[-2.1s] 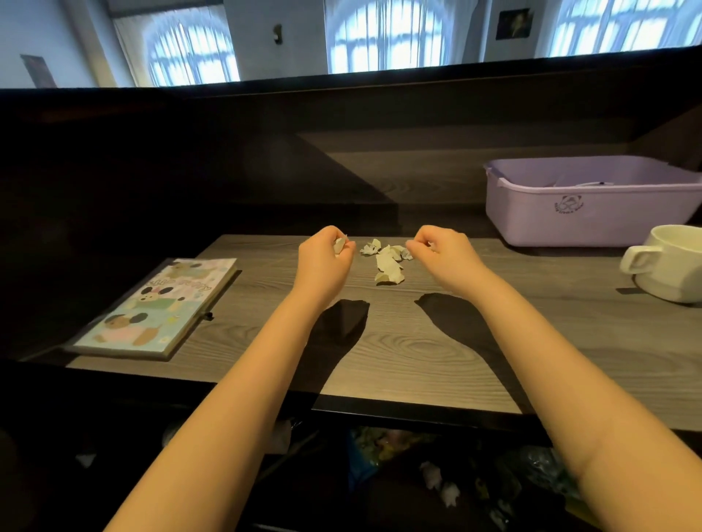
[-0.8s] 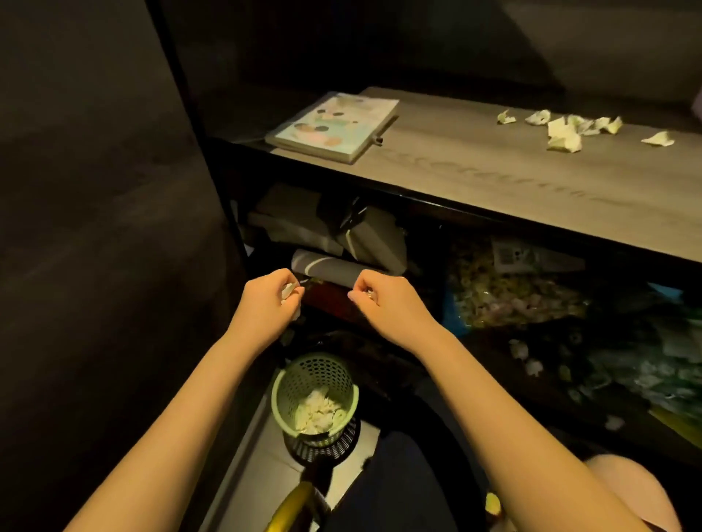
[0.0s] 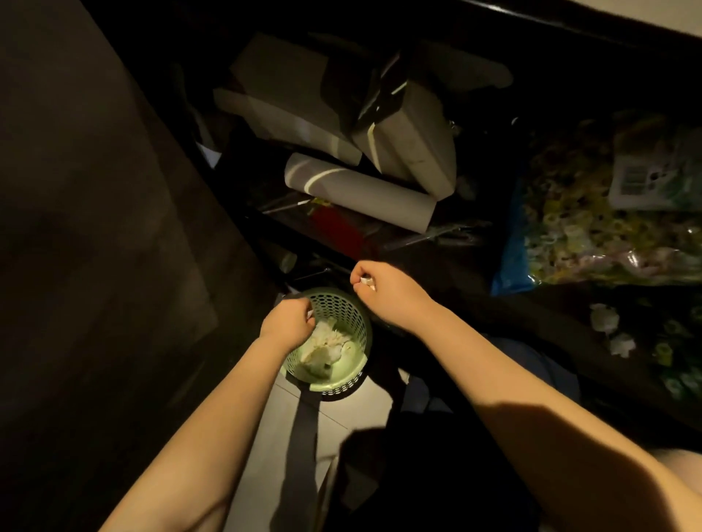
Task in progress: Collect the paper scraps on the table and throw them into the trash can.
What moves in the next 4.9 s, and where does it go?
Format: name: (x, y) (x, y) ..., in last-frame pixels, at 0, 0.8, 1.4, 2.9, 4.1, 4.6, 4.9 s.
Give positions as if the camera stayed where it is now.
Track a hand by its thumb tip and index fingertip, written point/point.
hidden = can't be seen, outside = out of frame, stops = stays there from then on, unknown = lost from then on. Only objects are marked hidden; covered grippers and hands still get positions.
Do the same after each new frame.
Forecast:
bunch of white paper scraps: (367, 282) (338, 298) hidden hidden hidden hidden hidden
left hand: (313, 314)/(308, 310) (282, 320)/(271, 300) (263, 335)/(252, 317) outside outside outside outside
right hand: (357, 284)/(353, 287) (329, 305)/(328, 304) (308, 331)/(307, 299) unknown

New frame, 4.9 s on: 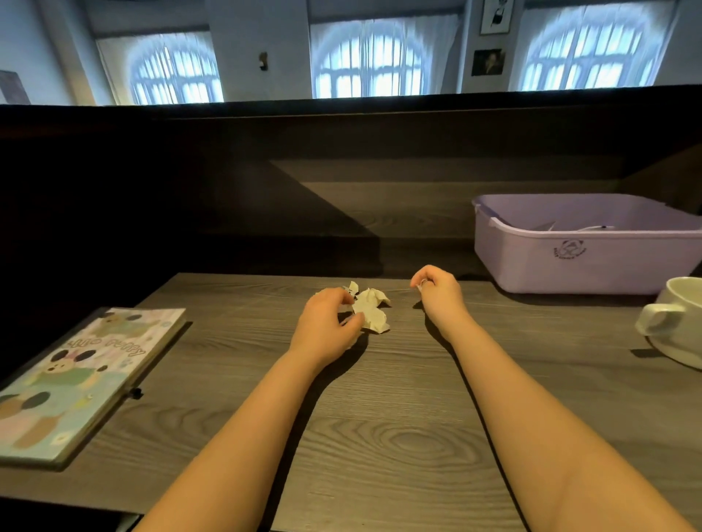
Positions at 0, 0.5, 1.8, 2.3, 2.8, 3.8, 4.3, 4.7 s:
bunch of white paper scraps: (371, 312) hidden (290, 290) (159, 331) outside outside hidden hidden
bunch of white paper scraps: (421, 286) hidden (372, 281) (268, 321) outside outside outside outside
left hand: (363, 310)/(357, 295) (385, 314)/(368, 320) (299, 279)/(303, 280) (183, 306)/(188, 318) outside outside outside outside
right hand: (426, 285)/(409, 287) (417, 255)/(422, 276) (375, 260)/(381, 271) (263, 290)/(269, 321) outside outside outside outside

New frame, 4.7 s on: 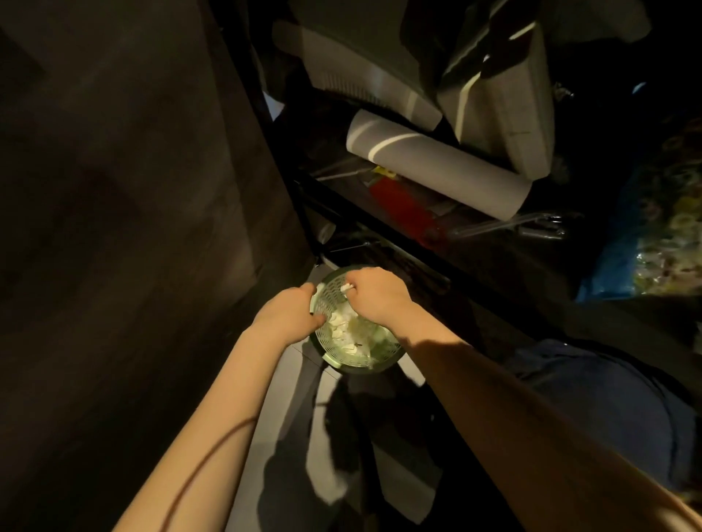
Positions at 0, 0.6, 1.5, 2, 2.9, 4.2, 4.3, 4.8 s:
left hand: (327, 312)/(314, 287) (320, 309)/(308, 285) (358, 324)/(337, 249) unknown
right hand: (350, 286)/(349, 292) (354, 303)/(347, 278) (483, 321)/(469, 245) unknown

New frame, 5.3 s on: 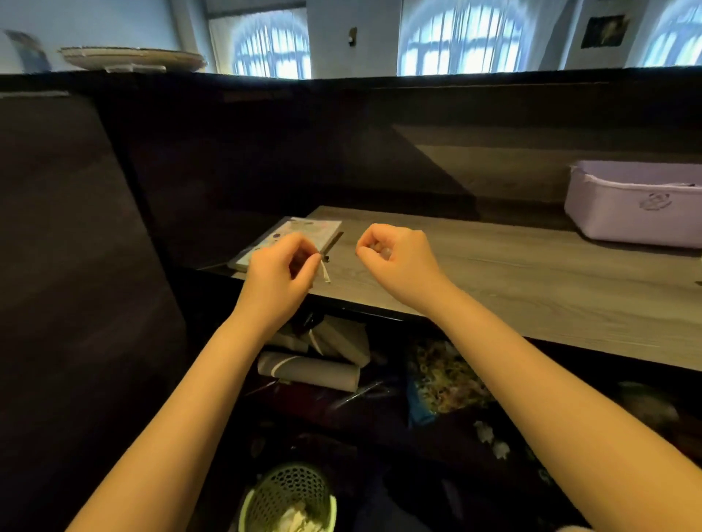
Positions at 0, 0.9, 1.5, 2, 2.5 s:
bunch of white paper scraps: (325, 270) (236, 445) hidden hidden hidden
bunch of white paper scraps: (383, 251) (282, 413) (305, 442) (304, 456) hidden
left hand: (317, 255)/(316, 261) (235, 426)/(232, 426) (266, 478)/(268, 481) (262, 489)/(253, 482) (238, 493)/(227, 476)
right hand: (362, 248)/(359, 256) (273, 412)/(272, 416) (296, 436)/(296, 446) (299, 451)/(301, 462) (260, 482)/(262, 479)

